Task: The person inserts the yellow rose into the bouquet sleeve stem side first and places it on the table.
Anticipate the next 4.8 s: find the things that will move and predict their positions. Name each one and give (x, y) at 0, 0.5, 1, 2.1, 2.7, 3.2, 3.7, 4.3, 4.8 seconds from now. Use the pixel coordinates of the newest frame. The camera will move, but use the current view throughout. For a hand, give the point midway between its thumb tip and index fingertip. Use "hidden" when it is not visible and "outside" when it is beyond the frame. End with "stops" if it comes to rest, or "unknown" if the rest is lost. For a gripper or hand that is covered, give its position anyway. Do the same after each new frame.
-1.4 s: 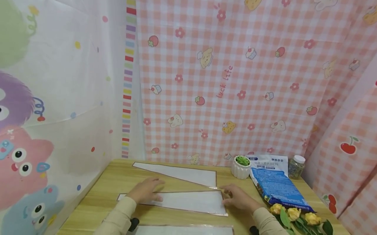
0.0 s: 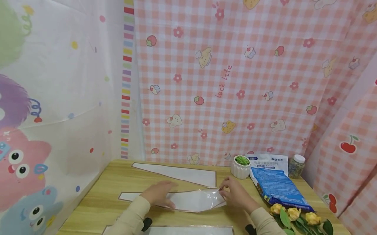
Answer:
clear tapered bouquet sleeve: (180, 201) (172, 199) (169, 199) (166, 194) (165, 191) (177, 206) (172, 214) (155, 205) (148, 204)
left hand: (177, 192) (199, 192) (201, 191) (197, 187) (202, 188) (196, 184) (204, 192) (200, 192) (197, 190)
right hand: (217, 188) (211, 184) (212, 176) (214, 182) (206, 185) (208, 188) (202, 187) (205, 189) (204, 194)

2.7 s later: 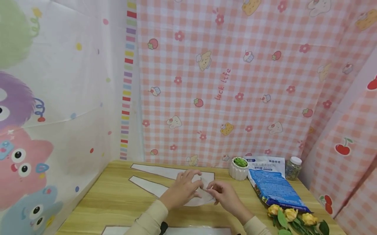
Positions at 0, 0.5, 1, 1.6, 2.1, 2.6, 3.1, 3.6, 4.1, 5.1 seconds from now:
clear tapered bouquet sleeve: (165, 192) (176, 206) (171, 214) (154, 206) (147, 204) (169, 211) (169, 213) (170, 207) (170, 212) (167, 206)
left hand: (201, 189) (195, 185) (203, 193) (199, 193) (196, 190) (203, 188) (197, 186) (198, 189) (199, 190) (194, 200)
right hand: (205, 186) (207, 189) (201, 188) (204, 190) (203, 194) (202, 195) (202, 192) (198, 189) (195, 195) (195, 191)

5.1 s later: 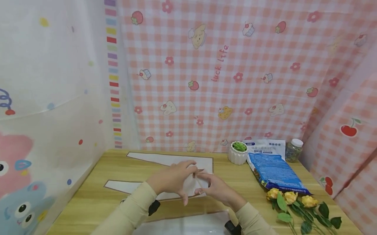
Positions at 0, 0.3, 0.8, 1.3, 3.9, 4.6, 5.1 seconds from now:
clear tapered bouquet sleeve: (164, 195) (148, 187) (145, 186) (142, 186) (138, 191) stops
yellow rose with stem: (322, 217) (322, 217) (322, 217) (322, 217) hidden (347, 201) (349, 202)
left hand: (191, 188) (192, 188) (188, 183) (186, 182) (184, 184) stops
right hand: (192, 179) (193, 180) (210, 171) (265, 173) unknown

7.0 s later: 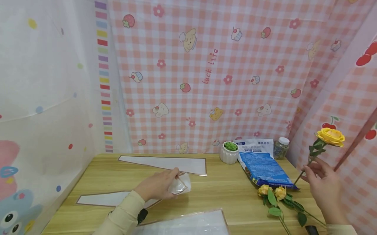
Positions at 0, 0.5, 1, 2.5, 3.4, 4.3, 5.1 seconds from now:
clear tapered bouquet sleeve: (127, 196) (129, 196) (128, 196) (137, 195) (160, 199) (161, 200) (164, 198)
yellow rose with stem: (309, 163) (285, 156) (265, 149) (221, 148) (210, 153) (207, 159) (197, 168)
left hand: (177, 184) (178, 183) (178, 183) (186, 183) (189, 183) (189, 179) (190, 175)
right hand: (300, 159) (278, 150) (259, 145) (217, 143) (207, 150) (205, 157) (197, 164)

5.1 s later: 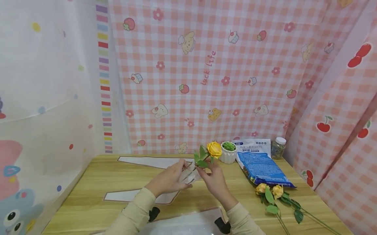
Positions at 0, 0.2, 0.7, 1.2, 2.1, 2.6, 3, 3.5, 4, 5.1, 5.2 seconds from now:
clear tapered bouquet sleeve: (164, 197) (164, 197) (166, 198) (168, 198) (169, 196) (173, 197) (174, 196) (181, 197) (186, 179) (188, 172) (188, 172)
yellow rose with stem: (196, 168) (197, 168) (198, 166) (195, 167) (195, 166) (194, 164) (197, 162) (197, 159) (202, 146) (198, 149) (196, 151)
left hand: (189, 174) (189, 173) (190, 171) (191, 171) (192, 168) (191, 166) (190, 162) (190, 163) (191, 167) (191, 165) (192, 160)
right hand: (196, 163) (197, 164) (202, 158) (199, 160) (200, 158) (196, 162) (199, 161) (202, 154) (209, 141) (207, 140) (205, 140)

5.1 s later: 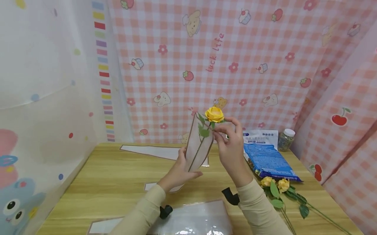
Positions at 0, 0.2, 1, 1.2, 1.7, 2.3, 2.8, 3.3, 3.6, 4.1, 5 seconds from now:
clear tapered bouquet sleeve: (191, 163) (190, 163) (189, 160) (188, 161) (181, 164) (171, 168) (165, 170) (163, 172) stops
yellow rose with stem: (201, 141) (199, 143) (193, 149) (191, 152) (185, 163) (176, 169) (171, 168) (170, 171) stops
left hand: (194, 156) (195, 151) (192, 152) (192, 151) (190, 155) (183, 161) (171, 164) (161, 167) (158, 168) (157, 170) (156, 202)
right hand: (212, 131) (209, 132) (211, 132) (210, 135) (208, 150) (204, 162) (205, 167) (203, 172) (203, 172) (205, 173) (219, 195)

